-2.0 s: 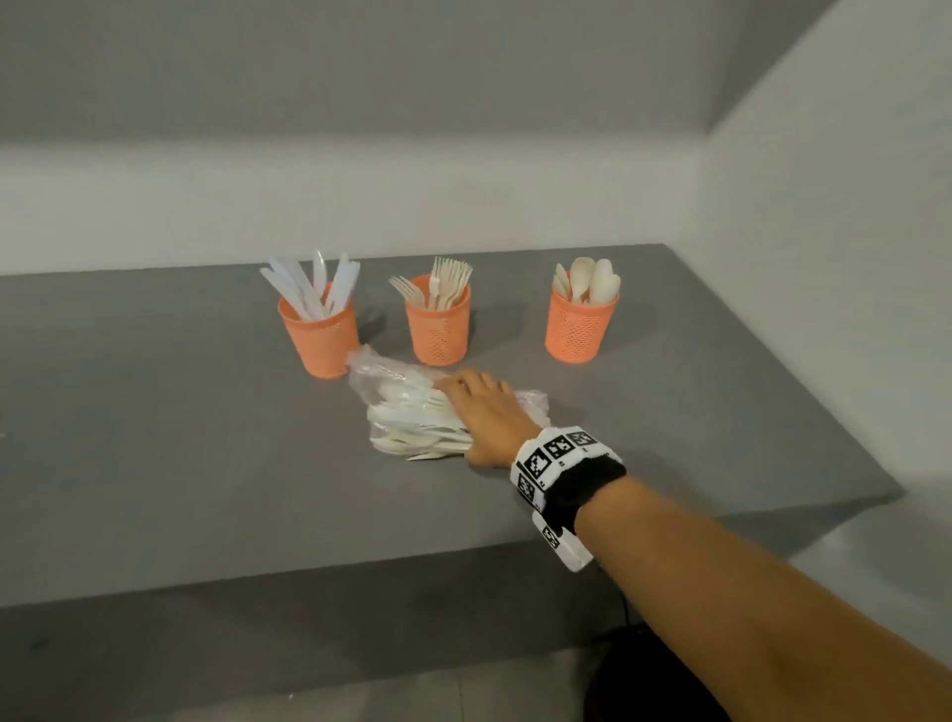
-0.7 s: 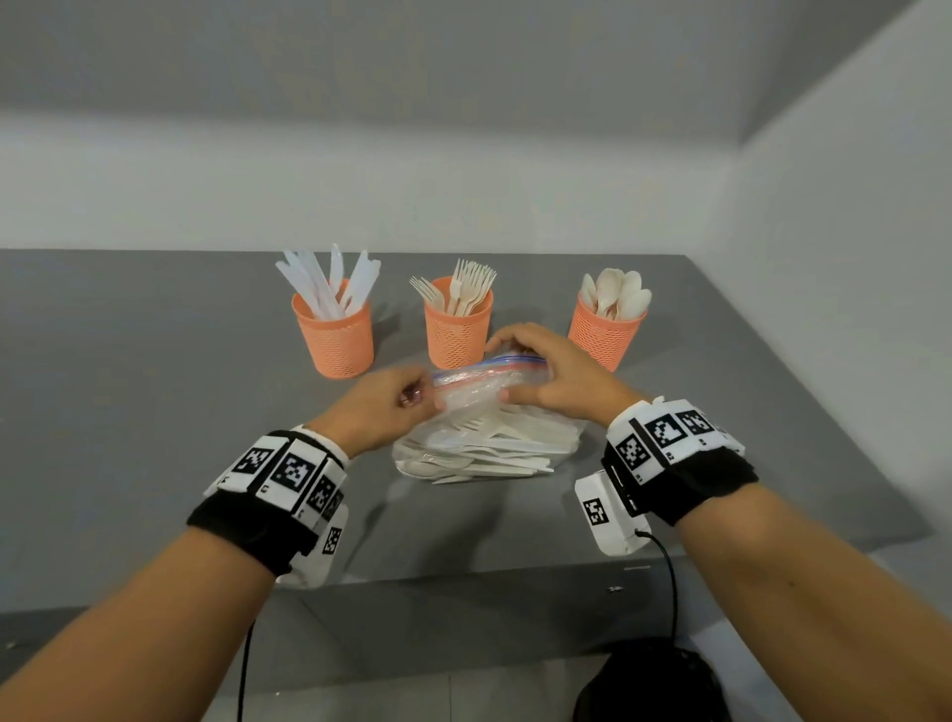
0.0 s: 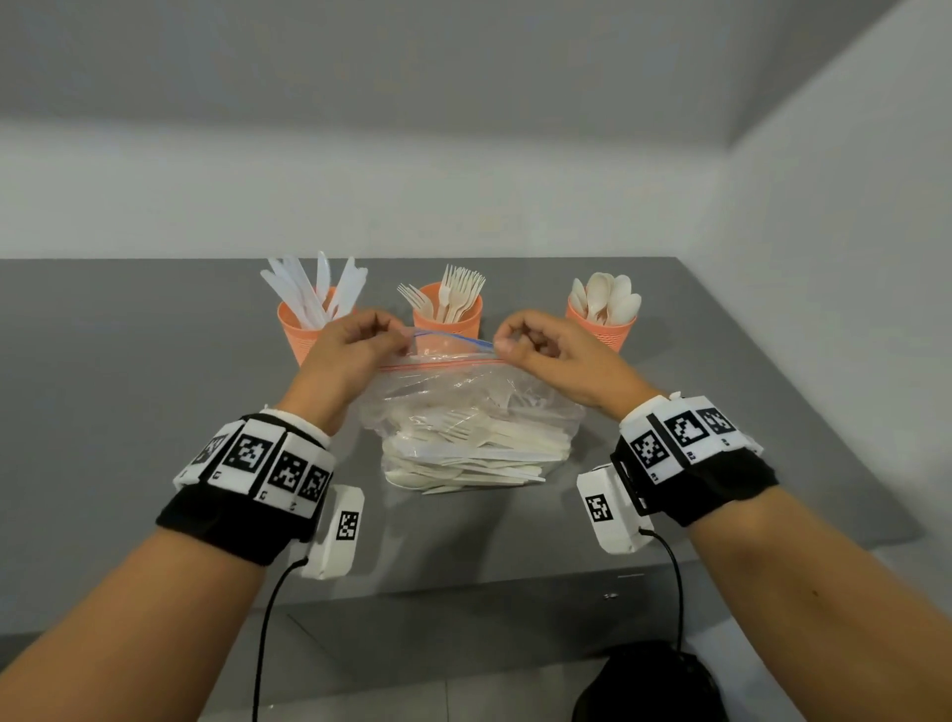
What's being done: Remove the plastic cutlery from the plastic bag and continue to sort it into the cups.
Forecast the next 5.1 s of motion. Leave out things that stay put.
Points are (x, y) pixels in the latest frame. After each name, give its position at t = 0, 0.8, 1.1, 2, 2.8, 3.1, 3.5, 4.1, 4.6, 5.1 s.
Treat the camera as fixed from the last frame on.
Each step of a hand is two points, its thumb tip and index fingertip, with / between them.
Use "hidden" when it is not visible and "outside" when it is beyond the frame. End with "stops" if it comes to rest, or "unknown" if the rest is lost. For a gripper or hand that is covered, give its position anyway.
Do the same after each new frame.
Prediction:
clear zip bag of cutlery: (469, 420) (462, 433) (467, 425) (458, 420) (451, 441) (457, 442) (466, 452) stops
bunch of mixed plastic cutlery: hidden hidden hidden (451, 414) (451, 404) (457, 399) (518, 301) (430, 334) (456, 345) (432, 338)
left hand: (411, 332)/(411, 337) (398, 396)/(394, 387) (393, 399)/(408, 406) (397, 408)/(398, 361) (382, 396)/(386, 377) (401, 399)/(401, 375) (429, 355)/(416, 351) (448, 299)/(473, 300) (471, 316)/(494, 314) (451, 302)/(475, 305)
right hand: (490, 349)/(494, 352) (520, 415)/(508, 414) (549, 388)/(545, 381) (489, 440)/(462, 404) (460, 439)/(449, 406) (468, 425)/(453, 398) (482, 303)/(483, 302) (436, 359)/(421, 346) (470, 339)/(465, 331) (448, 335)/(457, 345)

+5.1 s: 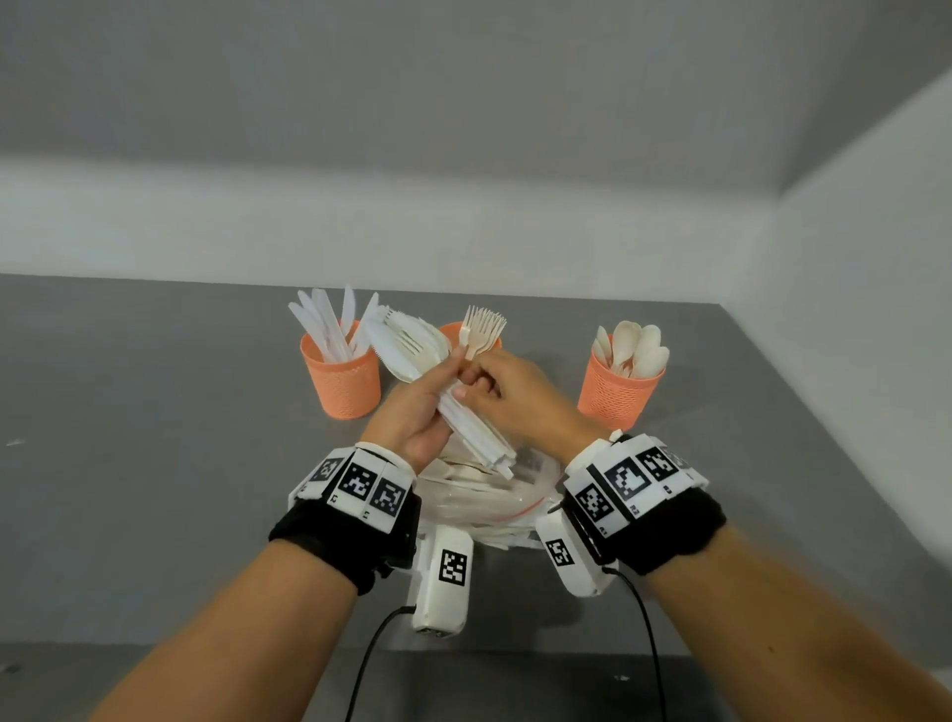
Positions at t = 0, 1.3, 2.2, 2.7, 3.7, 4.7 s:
bunch of mixed plastic cutlery: (437, 384) (402, 364) (385, 357) (273, 357) (399, 345) (430, 346)
pair of white plastic knives: hidden (438, 337) (455, 319) (357, 272) hidden hidden
left hand: (461, 348)/(484, 353) (434, 344)/(443, 336) (407, 336)/(410, 342) (307, 328)/(308, 342) (419, 329)/(438, 327) (454, 326)/(480, 333)
right hand: (454, 382)/(463, 392) (432, 379)/(431, 367) (447, 337)/(430, 332) (342, 296)/(329, 284) (415, 338)/(425, 340) (428, 372)/(413, 376)

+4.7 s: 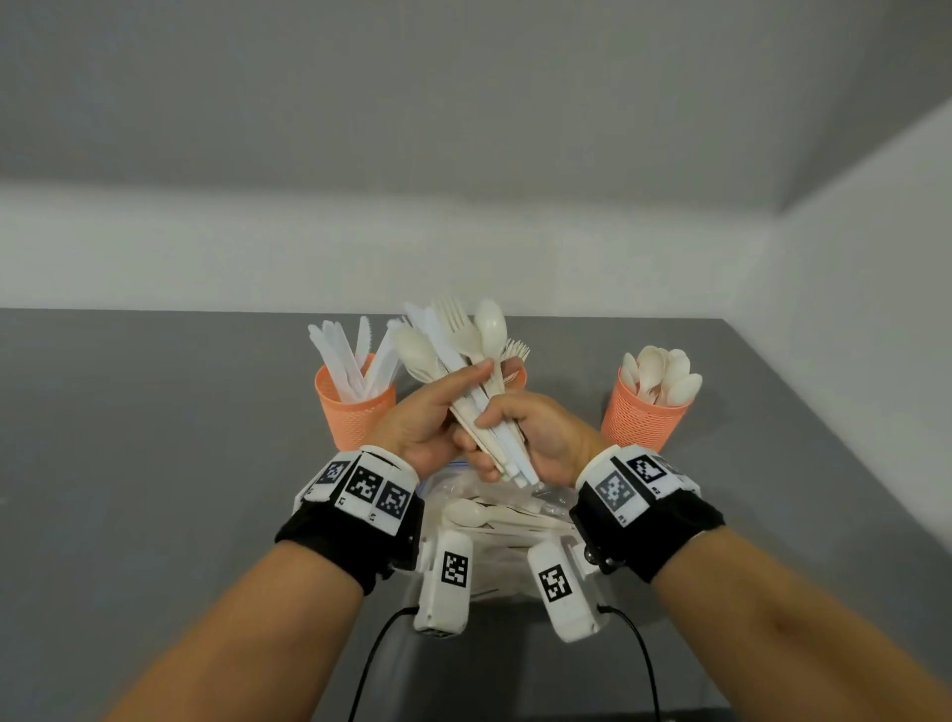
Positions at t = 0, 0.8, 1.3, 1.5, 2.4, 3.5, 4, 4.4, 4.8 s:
bunch of mixed plastic cutlery: (470, 387) (427, 392) (418, 390) (421, 388) (413, 392) (285, 394) (318, 391) (316, 397) (335, 391)
few white plastic knives: hidden (437, 364) (437, 340) (455, 345) (436, 347) (386, 266) (351, 333) hidden hidden
left hand: (494, 365)/(521, 371) (449, 384)/(475, 384) (448, 385)/(472, 371) (449, 383)/(470, 374) (436, 384)/(470, 369) (308, 365)/(316, 375) (342, 364)/(351, 366) (339, 365)/(346, 372) (341, 343)/(380, 351)
right hand: (472, 417)/(454, 421) (446, 389)/(456, 402) (450, 353)/(449, 383) (443, 348)/(443, 376) (429, 387)/(431, 396) (355, 290)/(347, 293) (340, 331)/(331, 340) (334, 341)/(334, 353) (331, 413)/(343, 393)

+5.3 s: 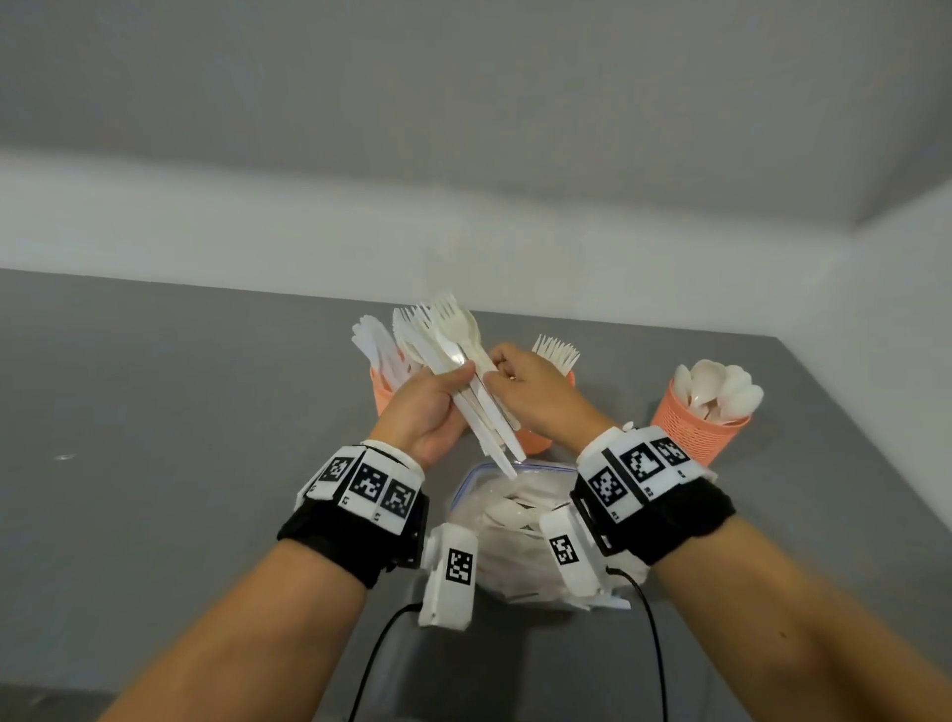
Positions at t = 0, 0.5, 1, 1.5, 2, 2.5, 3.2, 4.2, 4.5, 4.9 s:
bunch of mixed plastic cutlery: (464, 378) (458, 379) (456, 377) (459, 381) (416, 371) (353, 367) (390, 361) (558, 386) (561, 396) (537, 388)
pair of white plastic knives: hidden hidden hidden (487, 357) (495, 349) (434, 290) hidden hidden hidden hidden
left hand: (474, 366)/(491, 355) (487, 358)/(501, 361) (465, 354)/(510, 365) (462, 361)/(505, 369) (431, 365)/(441, 355) (378, 366)/(388, 357) (398, 323)/(429, 337) (581, 399)/(591, 407) (579, 405)/(596, 414) (559, 379)/(578, 382)
right hand: (484, 367)/(475, 372) (482, 368)/(482, 360) (484, 375)/(479, 390) (464, 380)/(478, 410) (471, 328)/(464, 343) (408, 284)/(402, 279) (398, 317)/(406, 327) (600, 318)/(532, 359) (575, 329)/(542, 363) (591, 334)/(568, 337)

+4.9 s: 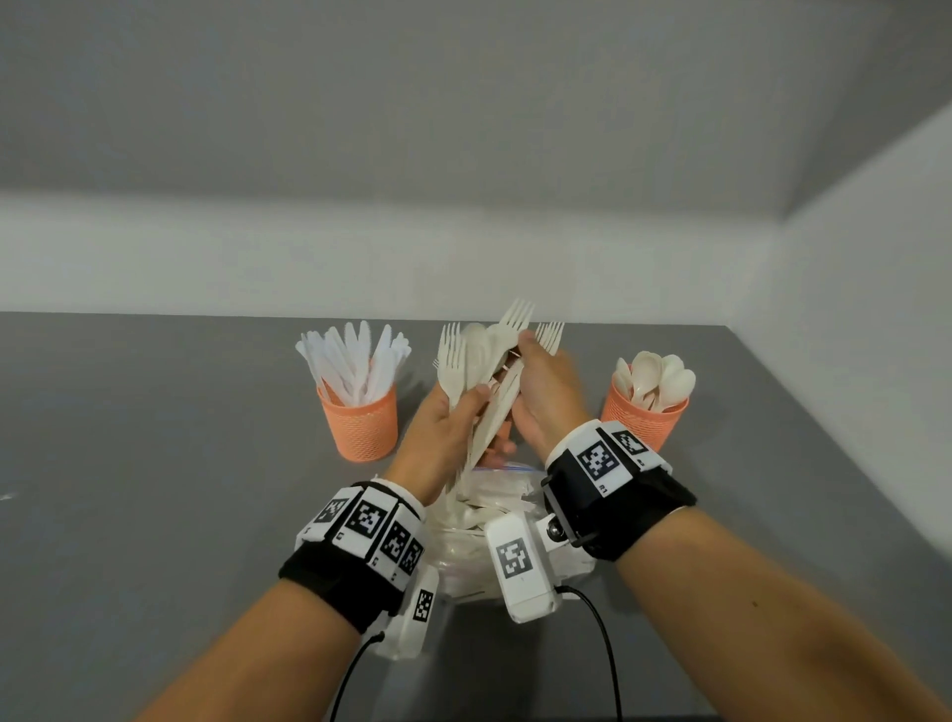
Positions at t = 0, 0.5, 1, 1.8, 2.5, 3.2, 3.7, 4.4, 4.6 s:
bunch of mixed plastic cutlery: (470, 390) (409, 383) (409, 376) (446, 364) (414, 366) (500, 340) hidden hidden hidden
few cream plastic forks: (521, 365) (547, 341) (485, 357) hidden hidden hidden hidden hidden hidden
left hand: (487, 379)/(506, 381) (421, 361)/(438, 368) (422, 360)/(440, 366) (473, 371)/(488, 339) (422, 363)/(438, 355) (509, 383)/(516, 386) unknown
right hand: (521, 334)/(500, 339) (582, 276)/(569, 285) (481, 310)/(485, 317) (434, 328)/(443, 341) (499, 301)/(485, 289) (469, 327)/(485, 288) unknown

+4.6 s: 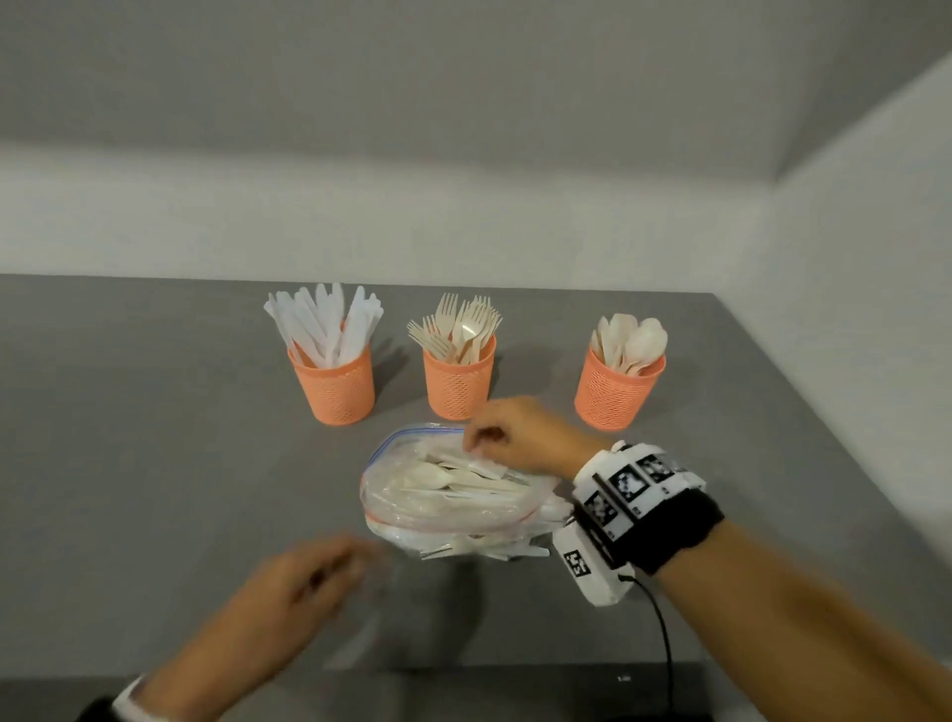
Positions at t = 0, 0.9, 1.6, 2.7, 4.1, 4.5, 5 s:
clear zip bag of cutlery: (458, 491) (447, 503) (469, 508) (440, 505) stops
thick bunch of mixed plastic cutlery: hidden (441, 477) (499, 381) (392, 381) (360, 380) (340, 376) (352, 381)

